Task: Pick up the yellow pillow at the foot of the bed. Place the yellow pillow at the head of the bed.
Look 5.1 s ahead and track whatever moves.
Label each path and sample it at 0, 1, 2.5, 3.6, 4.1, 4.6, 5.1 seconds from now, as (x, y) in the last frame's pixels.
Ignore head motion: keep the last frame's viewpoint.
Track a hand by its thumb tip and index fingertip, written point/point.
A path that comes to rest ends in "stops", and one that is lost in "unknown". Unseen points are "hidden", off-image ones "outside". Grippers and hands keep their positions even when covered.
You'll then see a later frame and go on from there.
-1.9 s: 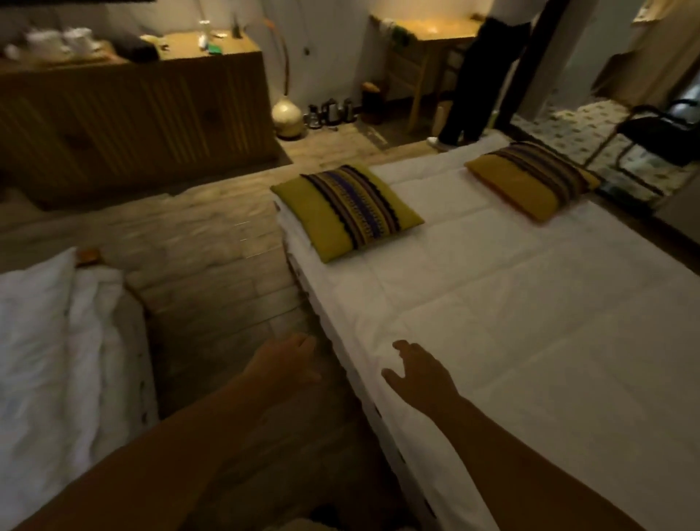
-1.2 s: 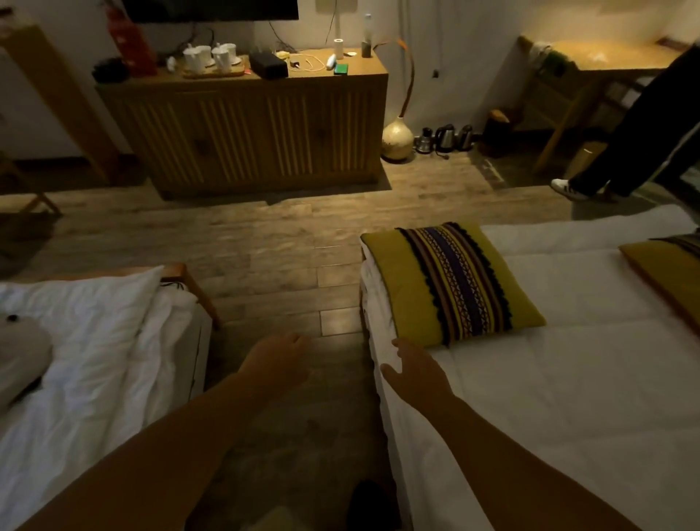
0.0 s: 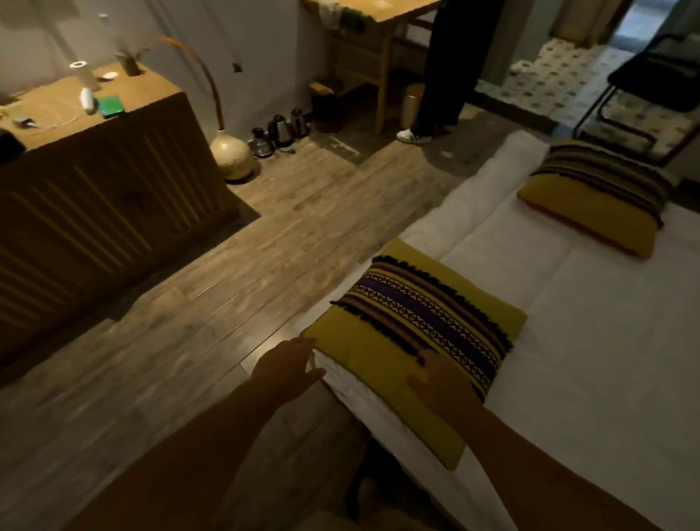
olive-yellow striped pillow: (421, 328) (420, 326) (454, 327) (444, 327) (445, 330) (447, 331) (458, 326)
left hand: (326, 368)/(315, 338) (388, 297)/(380, 282) (447, 272)/(451, 252) (417, 283)/(399, 266) (400, 297)/(369, 298) (403, 288)/(381, 295) (431, 259)/(416, 261)
right hand: (407, 374)/(421, 354) (459, 359)/(482, 360) (470, 376)/(486, 387) (523, 345)/(549, 363) (511, 301)/(527, 320) (519, 304)/(526, 332) (540, 334)/(538, 364)

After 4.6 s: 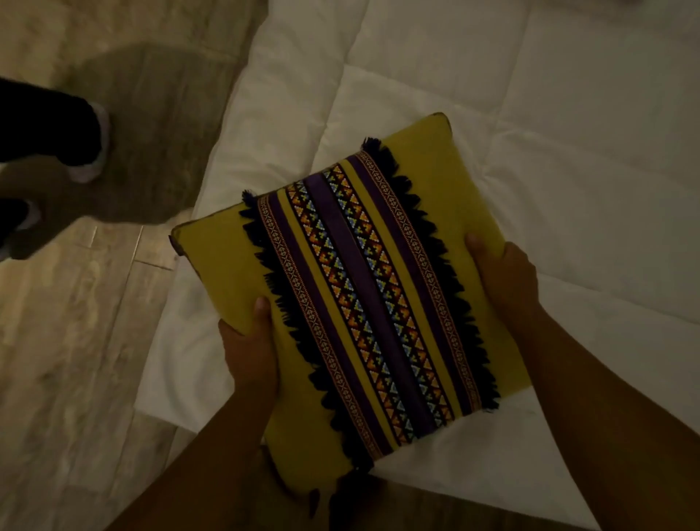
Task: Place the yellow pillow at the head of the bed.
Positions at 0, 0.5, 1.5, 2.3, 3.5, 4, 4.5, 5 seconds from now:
olive-yellow striped pillow: (366, 301) (384, 303) (361, 326) hidden hidden hidden hidden hidden
left hand: (259, 298)/(235, 305) (276, 228)/(256, 221) (269, 300)/(260, 263) unknown
right hand: (469, 231)/(485, 256) (520, 296)/(515, 320) (461, 341)/(464, 327) unknown

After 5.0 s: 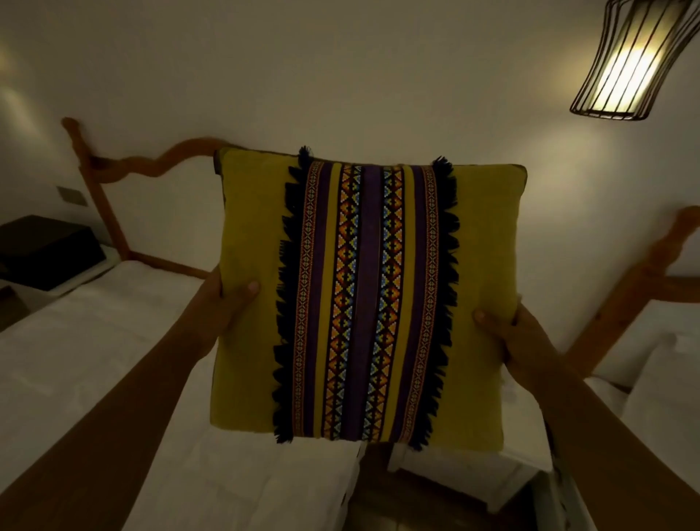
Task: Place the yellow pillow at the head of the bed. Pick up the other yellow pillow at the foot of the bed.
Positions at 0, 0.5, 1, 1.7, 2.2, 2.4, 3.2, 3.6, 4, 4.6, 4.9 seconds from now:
olive-yellow striped pillow: (364, 302) (393, 268) (368, 279) (311, 288) (305, 274) (310, 274) (311, 274) (312, 277) (312, 277) hidden hidden
left hand: (258, 282)/(251, 258) (327, 243)/(314, 236) (306, 248)/(297, 251) (266, 267)/(268, 272) (262, 256)/(262, 258) (267, 260)/(266, 260) (269, 281)/(263, 285) (283, 360)/(265, 357) (294, 441)/(263, 443) outside unknown
right hand: (477, 315)/(478, 292) (473, 263)/(472, 254) (433, 274)/(430, 273) (359, 296)/(363, 300) (348, 291)/(359, 289) (352, 288)/(362, 286) (345, 312)/(362, 316) (313, 337)/(321, 328) (320, 391)/(311, 380) outside unknown

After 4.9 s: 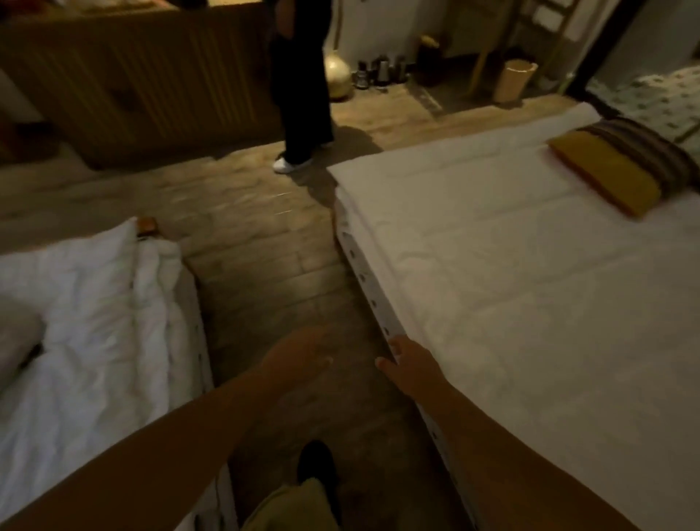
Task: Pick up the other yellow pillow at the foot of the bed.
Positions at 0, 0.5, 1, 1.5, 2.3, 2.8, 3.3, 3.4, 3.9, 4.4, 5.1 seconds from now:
left hand: (329, 357)/(325, 331) (271, 234)/(268, 222) (280, 133)/(277, 129) (290, 69)/(295, 72) (394, 31)/(401, 33) (452, 15)/(458, 17) (521, 15)/(528, 16) (536, 15)/(543, 16) (593, 17)/(601, 20) (656, 26)/(664, 32) outside
right hand: (375, 358)/(390, 340) (325, 234)/(339, 225) (316, 133)/(325, 132) (328, 90)/(335, 95) (408, 43)/(416, 52) (466, 26)/(471, 34) (533, 25)/(537, 32) (549, 25)/(552, 31) (603, 30)/(606, 37) (658, 36)/(658, 45) outside

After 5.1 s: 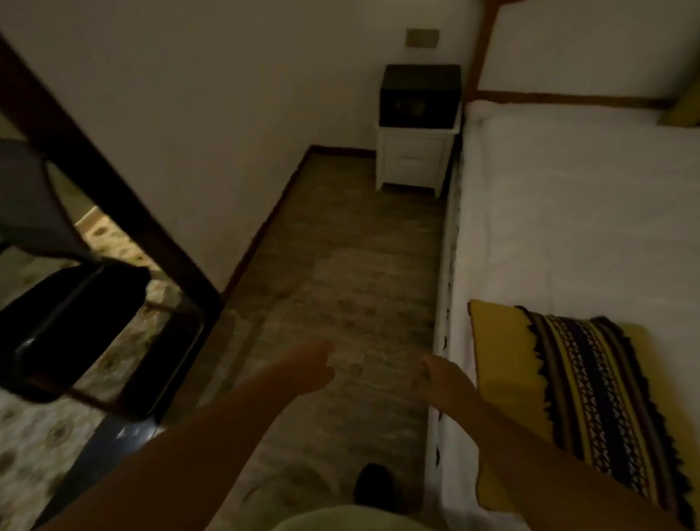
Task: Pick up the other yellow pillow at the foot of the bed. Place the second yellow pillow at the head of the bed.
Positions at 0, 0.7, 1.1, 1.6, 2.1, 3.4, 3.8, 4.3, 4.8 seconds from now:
mustard-yellow striped pillow: (596, 405) (596, 405) (596, 405) (583, 403) (560, 412) (610, 416) (608, 408) (586, 417) (595, 410)
left hand: (333, 366)/(331, 341) (481, 278)/(486, 279) (549, 302)/(554, 303) (575, 333)/(584, 328) (572, 343)/(565, 327) (580, 339)/(577, 335) (556, 360)/(533, 354) (548, 379)/(515, 370) (562, 362)/(522, 339)
right hand: (413, 380)/(417, 372) (532, 353)/(555, 363) (584, 415)/(602, 437) (607, 465)/(622, 491) (588, 473)/(600, 516) outside outside (687, 449)/outside outside

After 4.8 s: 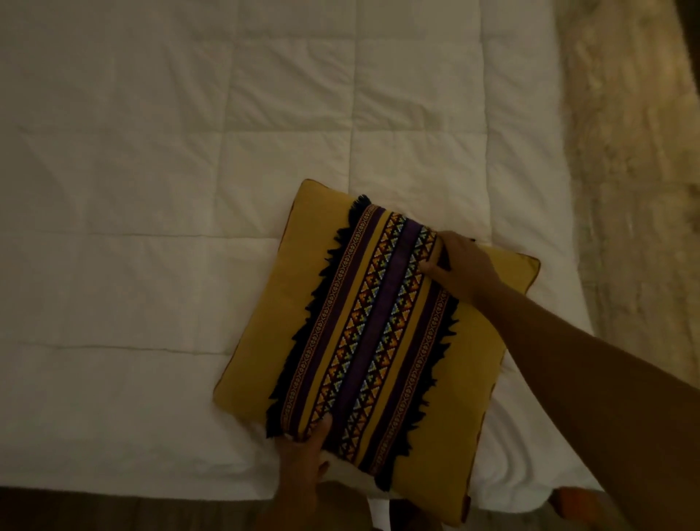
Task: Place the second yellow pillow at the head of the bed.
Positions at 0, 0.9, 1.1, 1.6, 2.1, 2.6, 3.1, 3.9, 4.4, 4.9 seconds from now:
mustard-yellow striped pillow: (372, 332) (376, 333) (375, 328) (376, 333) (373, 362) (373, 364) (345, 367) hidden hidden hidden
left hand: (337, 411)/(296, 420) (307, 299)/(277, 262) (309, 297)/(279, 264) (305, 299)/(288, 274) (296, 353)/(278, 327) (294, 363)/(288, 332) (229, 398)/(222, 359) unknown
right hand: (421, 263)/(439, 233) (470, 356)/(489, 351) (463, 347)/(485, 351) (471, 345)/(480, 337) (464, 338)/(471, 327) (463, 352)/(467, 324) (463, 326)/(461, 284) unknown

